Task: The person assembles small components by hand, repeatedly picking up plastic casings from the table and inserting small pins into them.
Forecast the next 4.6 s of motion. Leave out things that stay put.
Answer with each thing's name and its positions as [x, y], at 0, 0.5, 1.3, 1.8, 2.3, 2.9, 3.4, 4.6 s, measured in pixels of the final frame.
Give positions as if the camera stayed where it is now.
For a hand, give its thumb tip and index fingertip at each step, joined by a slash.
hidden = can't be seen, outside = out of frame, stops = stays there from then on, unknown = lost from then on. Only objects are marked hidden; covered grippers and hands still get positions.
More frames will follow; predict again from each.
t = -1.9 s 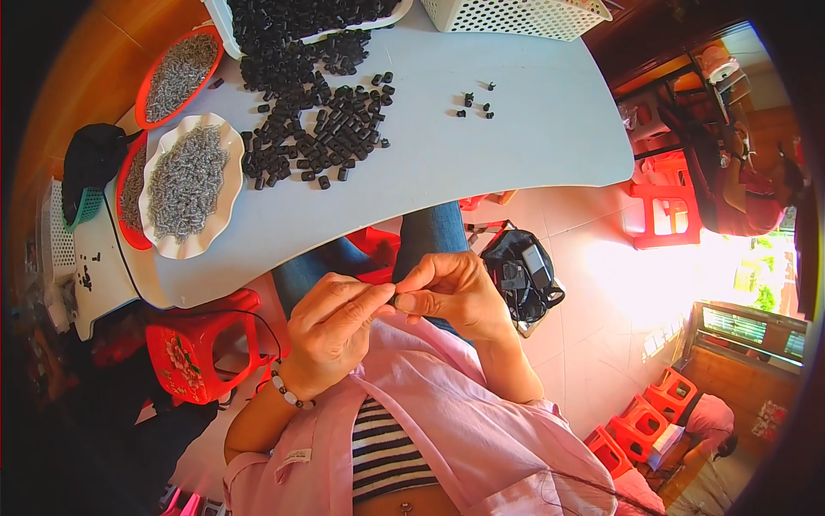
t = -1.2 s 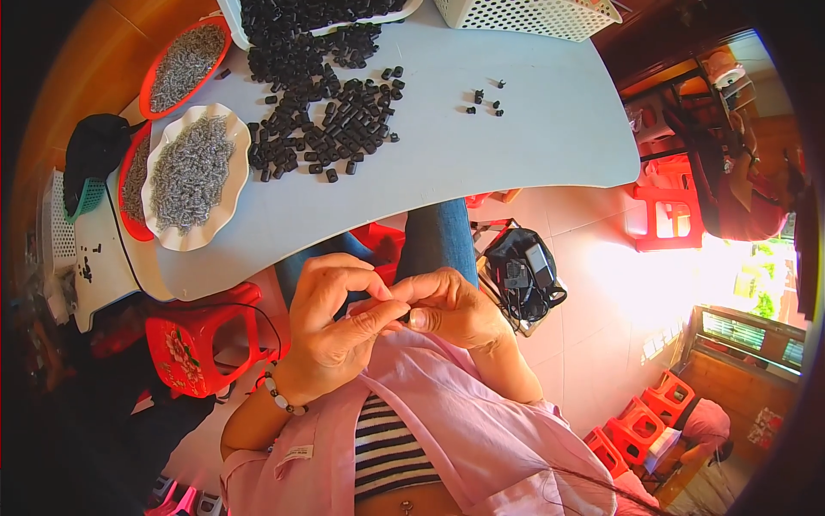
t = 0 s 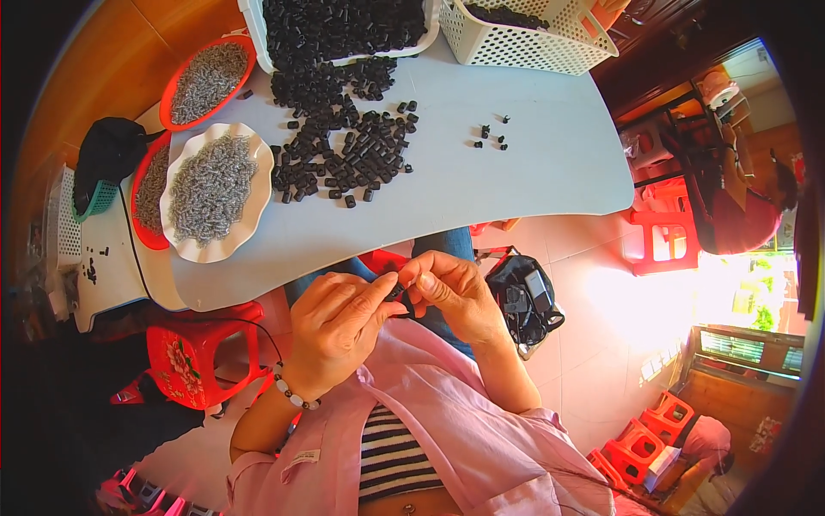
black plastic casing assembly: [396, 293] [388, 260] hidden hidden hidden hidden hidden hidden
black plastic casing: hidden hidden hidden hidden [337, 184] [312, 263] hidden hidden
left hand: [393, 308]/[394, 274] [390, 274]/[388, 242] [341, 221]/[336, 241] [338, 220]/[341, 220] [332, 214]/[333, 191] [304, 265]/[313, 247] [278, 290]/[287, 277] [276, 289]/[286, 277]
right hand: [421, 273]/[402, 278] [400, 247]/[395, 249] [420, 58]/[417, 54] [400, 94]/[397, 88] [360, 180]/[349, 167] [303, 214]/[290, 205] [256, 241]/[246, 226] [272, 228]/[259, 222]

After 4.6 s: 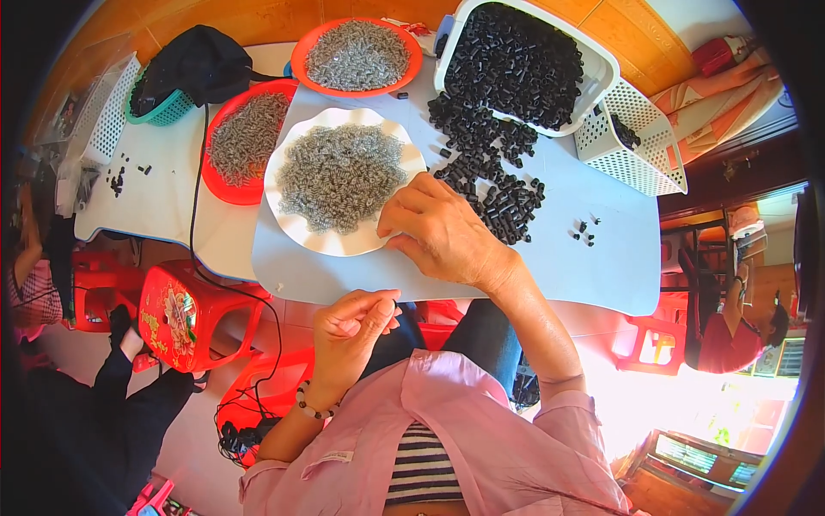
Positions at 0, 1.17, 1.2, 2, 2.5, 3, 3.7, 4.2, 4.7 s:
black plastic casing: hidden [378, 255] [381, 257] [425, 291] [437, 297] [442, 293] [429, 277] [441, 282] [471, 317]
small metal spring: hidden [397, 228] [396, 234] [432, 282] hidden hidden hidden hidden hidden
black plastic plunger: hidden hidden hidden hidden hidden hidden hidden [506, 186] [486, 318]
left hand: [388, 305]/[395, 294] [375, 258]/[383, 236] [380, 263]/[387, 239] [423, 296]/[433, 273] [432, 297]/[448, 284] [440, 299]/[450, 284] [429, 282]/[434, 269] [441, 289]/[444, 273] [469, 325]/[476, 303]
right hand: [400, 243]/[392, 233] [406, 229]/[396, 202] [408, 235]/[399, 206] [448, 289]/[439, 262] [458, 298]/[451, 276] [468, 293]/[456, 277] [512, 161]/[509, 153] [511, 199]/[508, 188] [493, 321]/[490, 308]

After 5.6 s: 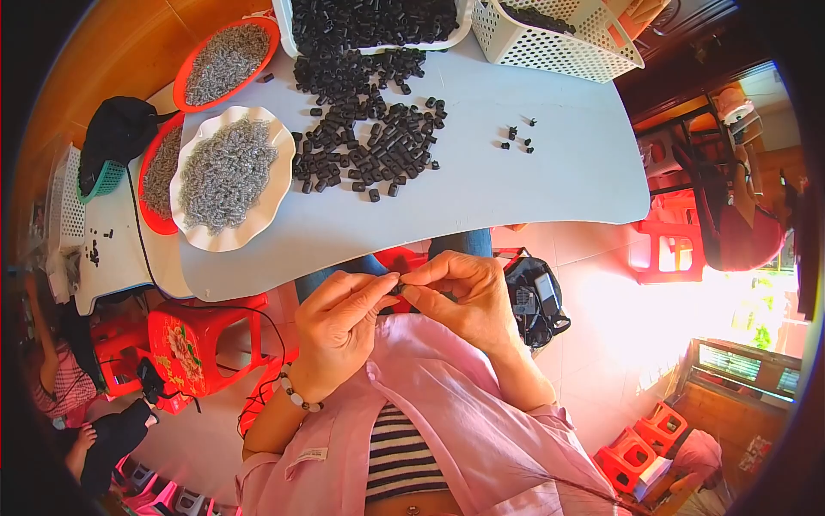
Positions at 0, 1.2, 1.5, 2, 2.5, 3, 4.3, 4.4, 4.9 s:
black plastic casing: [394, 289] [414, 324] [411, 327] [394, 267] hidden hidden hidden hidden hidden
black plastic casing: hidden hidden hidden hidden hidden hidden [323, 247] [322, 250] [309, 260]
left hand: [374, 293]/[394, 272] [390, 325]/[415, 303] [390, 324]/[416, 308] [392, 277]/[388, 258] [345, 221]/[347, 220] [353, 226]/[352, 221] [328, 254]/[323, 230] [326, 252]/[323, 230] [319, 278]/[326, 265]
right hand: [409, 292]/[405, 279] [420, 327]/[387, 314] [414, 328]/[389, 319] [416, 251]/[399, 250] [480, 54]/[477, 56] [427, 69]/[427, 69] [335, 224]/[329, 210] [342, 187]/[335, 178] [282, 193]/[274, 192]

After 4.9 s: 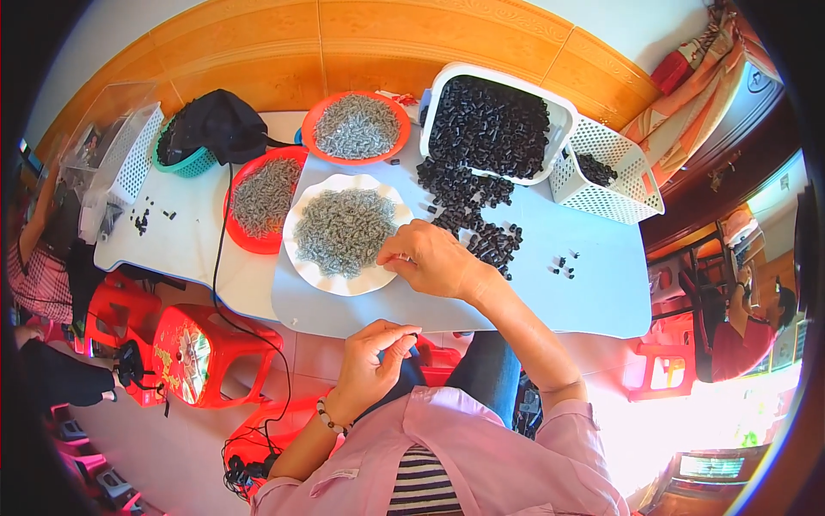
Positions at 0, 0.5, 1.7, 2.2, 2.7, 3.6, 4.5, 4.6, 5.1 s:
black plastic casing: [406, 323] [391, 328] [397, 336] [403, 335] [402, 328] [454, 314] [459, 335] [462, 337] [473, 343]
black plastic plunger: hidden hidden hidden hidden hidden [489, 233] [474, 333] [476, 336] [476, 343]
left hand: [412, 338]/[418, 330] [390, 334]/[392, 320] [399, 344]/[395, 323] [404, 344]/[403, 320] [405, 336]/[405, 318] [454, 321]/[456, 306] [459, 343]/[464, 323] [461, 342]/[467, 323] [471, 350]/[479, 328]
right hand: [395, 263]/[386, 260] [389, 283]/[381, 273] [411, 335]/[410, 323] [412, 341]/[409, 324] [502, 204]/[496, 200] [495, 238]/[491, 229] [484, 332]/[476, 326] [485, 335]/[478, 328] [483, 344]/[479, 334]

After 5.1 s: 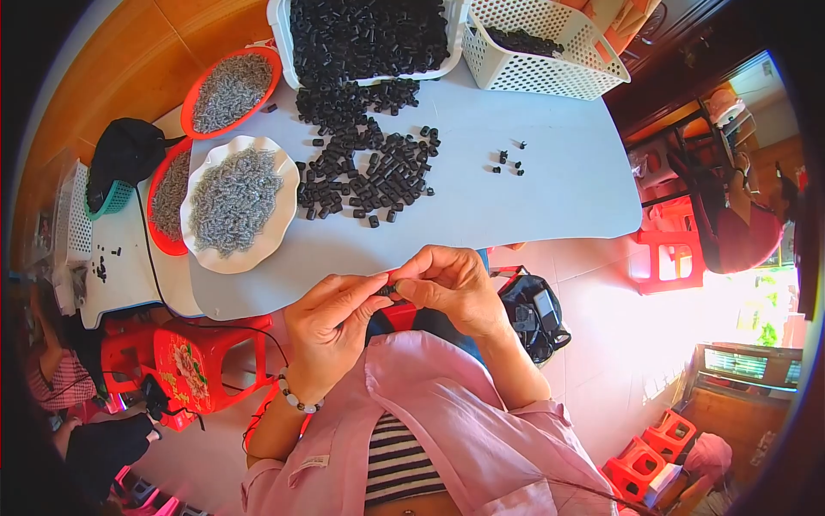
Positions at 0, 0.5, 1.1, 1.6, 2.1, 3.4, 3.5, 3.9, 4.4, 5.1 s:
black plastic casing: [384, 292] [393, 293] [402, 295] [402, 303] [413, 306] [407, 293] [405, 289] [412, 238] hidden hidden
left hand: [387, 300]/[385, 272] [385, 297]/[396, 274] [382, 295]/[406, 278] [375, 300]/[400, 287] [386, 309]/[411, 289] [403, 304]/[408, 281] [403, 301]/[405, 277] [393, 272]/[387, 258] [372, 273]/[367, 271] [368, 260]/[366, 256]
right hand: [403, 288]/[395, 277] [415, 290]/[407, 282] [417, 298]/[415, 292] [416, 302]/[416, 302] [424, 306]/[413, 293] [450, 272]/[411, 279] [444, 266]/[415, 278] [418, 231]/[418, 231] [485, 36]/[491, 36] [425, 134]/[428, 128]

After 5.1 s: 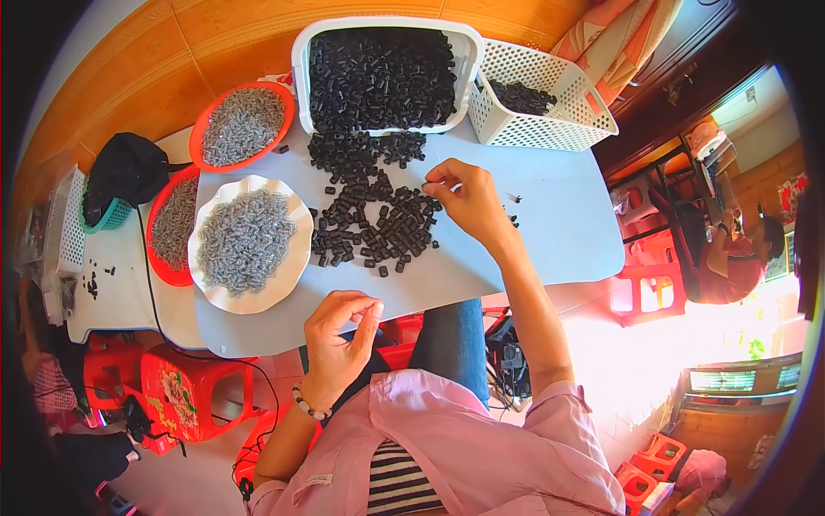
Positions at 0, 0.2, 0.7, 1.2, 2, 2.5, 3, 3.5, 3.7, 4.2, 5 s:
black plastic casing: [424, 188] [420, 202] [384, 293] [365, 323] [326, 327] [326, 331] [325, 331] [316, 327] [329, 331] [351, 338] [362, 320]
small metal spring: hidden hidden hidden hidden hidden hidden hidden [310, 315] [327, 322] [352, 332] hidden
left hand: [378, 307]/[377, 303] [376, 303]/[375, 296] [377, 308]/[373, 280] [366, 330]/[358, 309] [333, 332]/[326, 312] [336, 334]/[326, 318] [336, 337]/[323, 318] [323, 331]/[310, 312] [333, 336]/[321, 316] [355, 345]/[344, 324] [373, 328]/[364, 306]
right hand: [430, 187]/[432, 181] [426, 200]/[421, 198] [391, 284]/[379, 282] [367, 311]/[360, 304] [301, 270]/[285, 264] [302, 281]/[282, 274] [309, 290]/[298, 284] [326, 311]/[319, 303] [347, 327]/[338, 320] [366, 335]/[361, 324] [375, 319]/[378, 307]

